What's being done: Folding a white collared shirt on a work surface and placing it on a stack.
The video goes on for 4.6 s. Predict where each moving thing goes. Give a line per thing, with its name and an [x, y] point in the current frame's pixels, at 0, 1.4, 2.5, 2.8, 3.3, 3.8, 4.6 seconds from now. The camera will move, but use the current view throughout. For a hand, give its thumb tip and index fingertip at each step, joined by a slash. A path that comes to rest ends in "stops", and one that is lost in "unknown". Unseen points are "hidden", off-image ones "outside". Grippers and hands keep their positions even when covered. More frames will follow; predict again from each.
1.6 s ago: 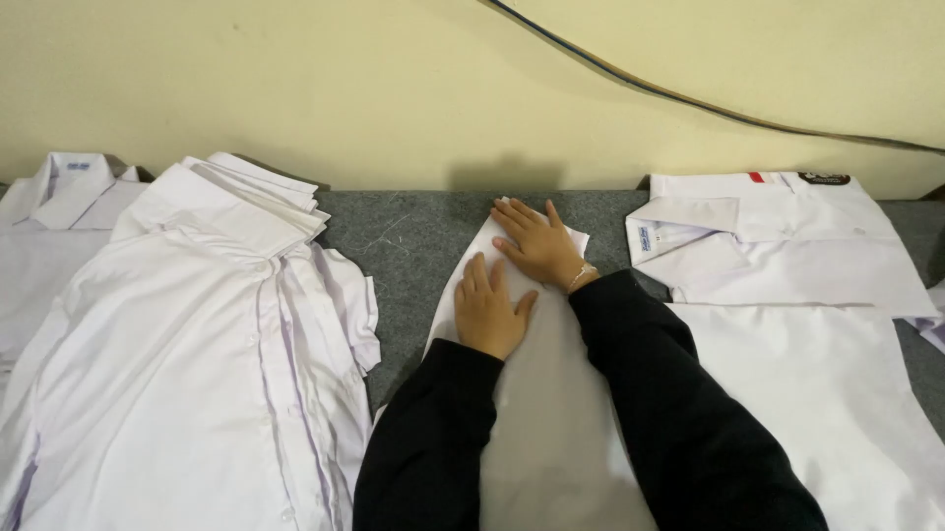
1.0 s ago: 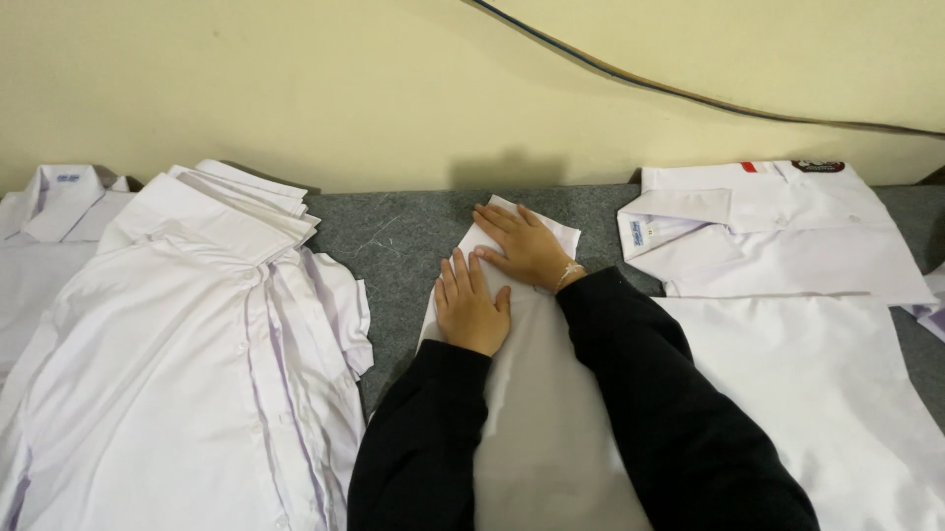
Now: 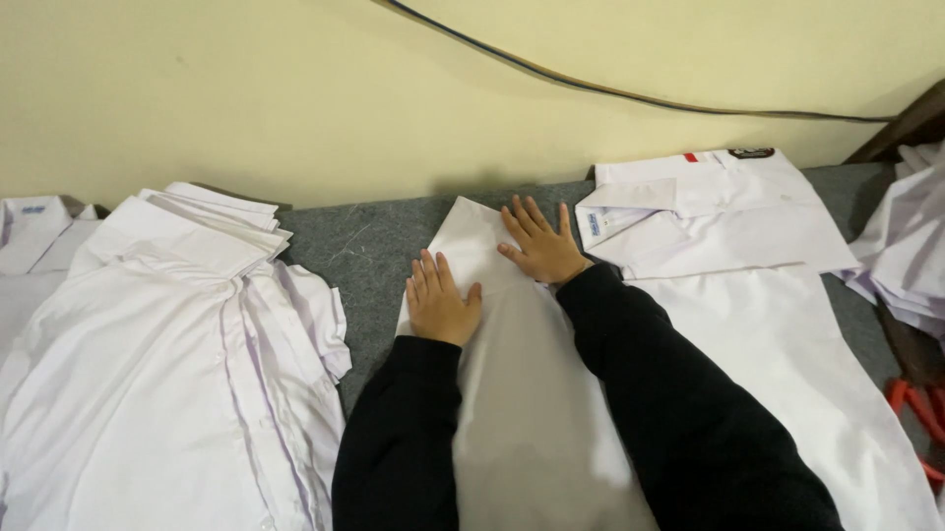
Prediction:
white short-sleeved collared shirt: [591, 435] [635, 462] stops
left hand: [477, 287]/[438, 257] [378, 303]/[372, 300] [404, 290]/[383, 294] [510, 331]/[500, 306] [430, 341]/[400, 303] [439, 417]/[415, 383] [415, 420]/[398, 381]
right hand: [497, 245]/[502, 210] [800, 280]/[789, 260] [807, 266]/[826, 261] [642, 330]/[646, 273] [756, 325]/[769, 287] [753, 416]/[771, 364] [795, 400]/[807, 361]

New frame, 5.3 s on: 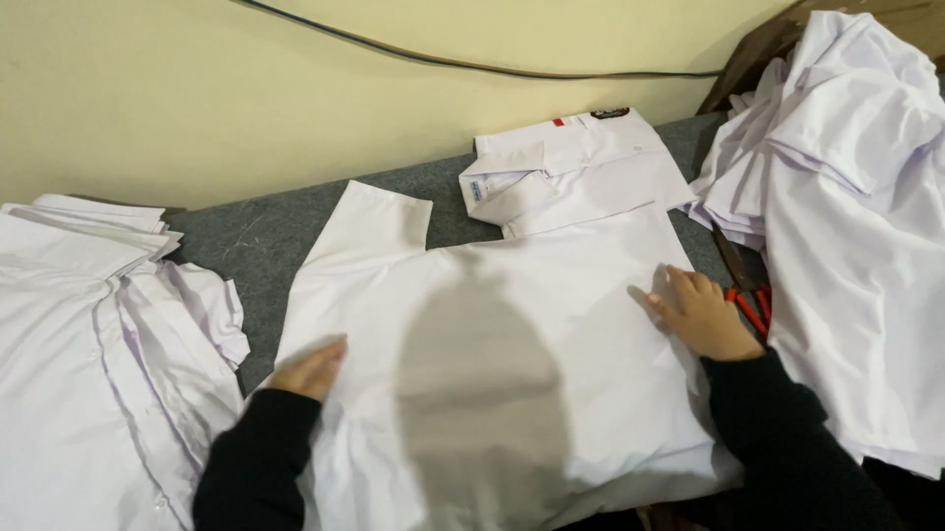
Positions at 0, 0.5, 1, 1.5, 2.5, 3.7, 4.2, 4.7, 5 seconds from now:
white short-sleeved collared shirt: [495, 383] [510, 376] [516, 352] [498, 297] [484, 292] stops
left hand: [342, 357]/[346, 336] [302, 259]/[301, 262] [305, 241]/[304, 249] [263, 159]/[264, 169] [348, 290]/[313, 271] [309, 416]/[293, 398] [307, 426]/[307, 449] [300, 427]/[306, 451] [298, 439]/[301, 457]
right hand: [648, 299]/[668, 271] [666, 217]/[677, 210] [662, 209]/[676, 208] [669, 119]/[675, 130] [609, 250]/[629, 216] [624, 351]/[630, 312] [360, 234]/[346, 211] [300, 213]/[293, 211] [301, 209]/[308, 211]

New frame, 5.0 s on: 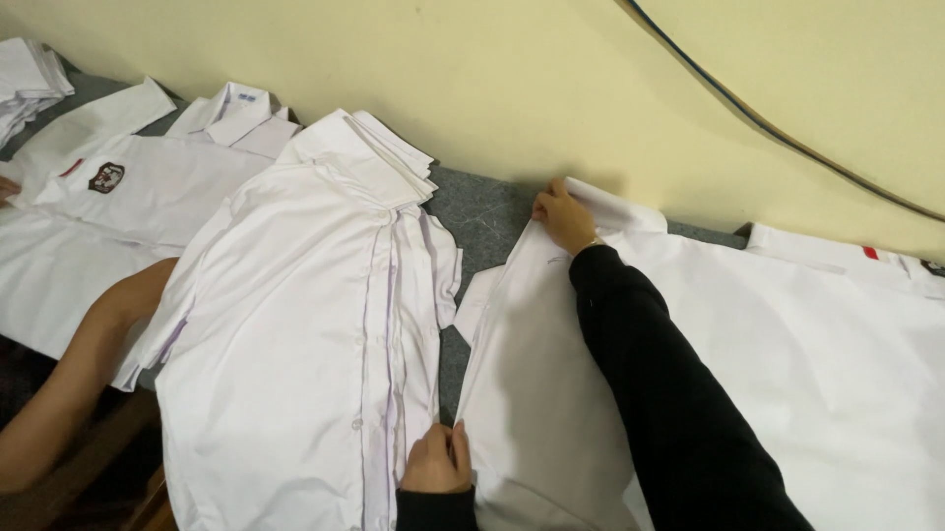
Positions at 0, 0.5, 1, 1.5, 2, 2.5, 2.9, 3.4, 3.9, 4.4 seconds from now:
white short-sleeved collared shirt: [687, 395] [691, 401] [706, 389] [706, 389] [706, 389] [710, 389] [710, 388] [712, 398] [703, 388] [698, 386]
left hand: [458, 427]/[451, 443] [456, 425]/[441, 421] [544, 366]/[519, 321] [545, 367]/[519, 320] [525, 409]/[486, 365] [473, 353]/[456, 361] [479, 348]/[465, 359] [468, 325]/[455, 340] [464, 338]/[457, 348] [471, 358]/[452, 346]
right hand: [536, 209]/[540, 214] [533, 222]/[540, 188] [533, 341]/[527, 293] [524, 292]/[510, 269] [530, 243]/[534, 213] [506, 330]/[504, 317] [490, 391]/[479, 361] [477, 352]/[480, 314] [478, 437]/[474, 385] [591, 515]/[582, 432]

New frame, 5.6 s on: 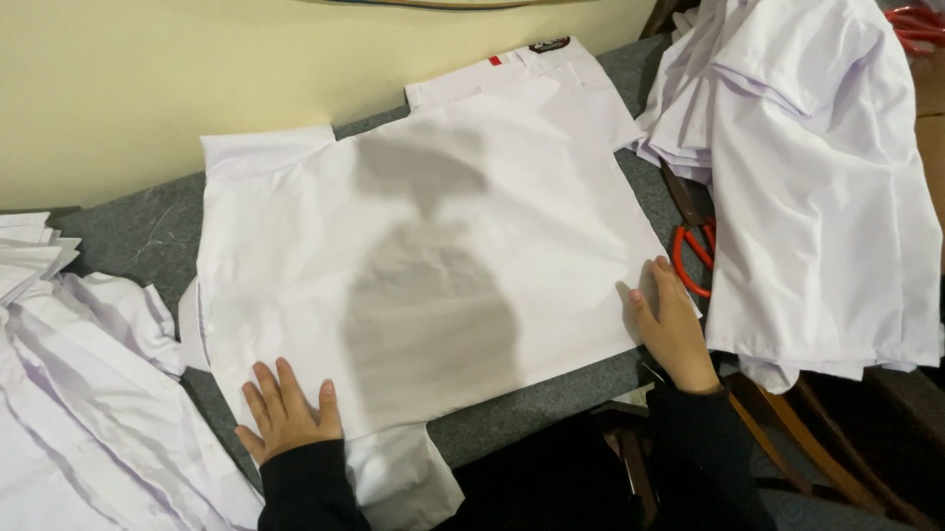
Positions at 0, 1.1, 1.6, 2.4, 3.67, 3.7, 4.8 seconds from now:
left hand: [326, 382]/[276, 362] [277, 456]/[242, 462] [276, 463]/[271, 481] [269, 472]/[246, 473] [428, 455]/[424, 438] [427, 456]/[424, 441] [390, 409]/[365, 367]
right hand: [633, 290]/[653, 262] [700, 311]/[711, 307] [698, 307]/[714, 308] [705, 304]/[722, 298] [690, 311]/[711, 298] [690, 312]/[709, 298] [543, 325]/[561, 279]

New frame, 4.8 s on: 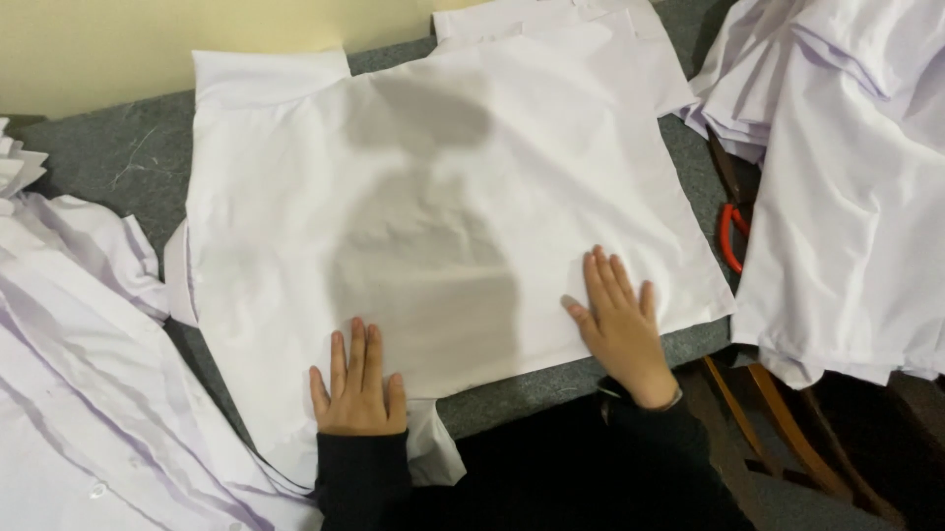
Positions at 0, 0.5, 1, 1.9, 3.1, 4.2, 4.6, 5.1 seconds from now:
left hand: [394, 374]/[371, 327] [388, 383]/[367, 333] [292, 233]/[323, 193] [254, 246]/[296, 204] [194, 297]/[214, 255] [321, 369]/[325, 326] [191, 446]/[202, 399] [434, 417]/[434, 408]
right hand: [566, 300]/[587, 252] [643, 282]/[676, 245] [410, 226]/[364, 208] [737, 107]/[701, 105] [663, 158]/[631, 140] [574, 307]/[537, 274] [739, 289]/[706, 263] [720, 276]/[713, 261]

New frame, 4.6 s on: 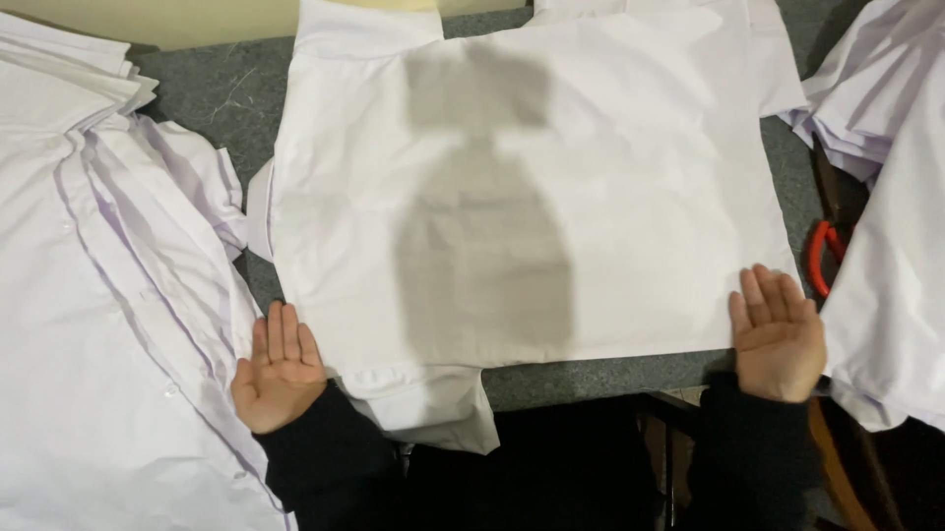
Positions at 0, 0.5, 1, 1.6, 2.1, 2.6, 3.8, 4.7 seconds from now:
left hand: [244, 364]/[258, 325] [469, 380]/[470, 371] [487, 380]/[482, 347] [336, 301]/[359, 263] [292, 320]/[310, 283] [434, 256]/[426, 250] [353, 228]/[355, 231] [423, 265]/[426, 263]
right hand: [810, 306]/[777, 275] [792, 290]/[784, 274] [754, 295]/[748, 264] [703, 254]/[661, 235] [778, 263]/[801, 237] [771, 264]/[775, 245] stops

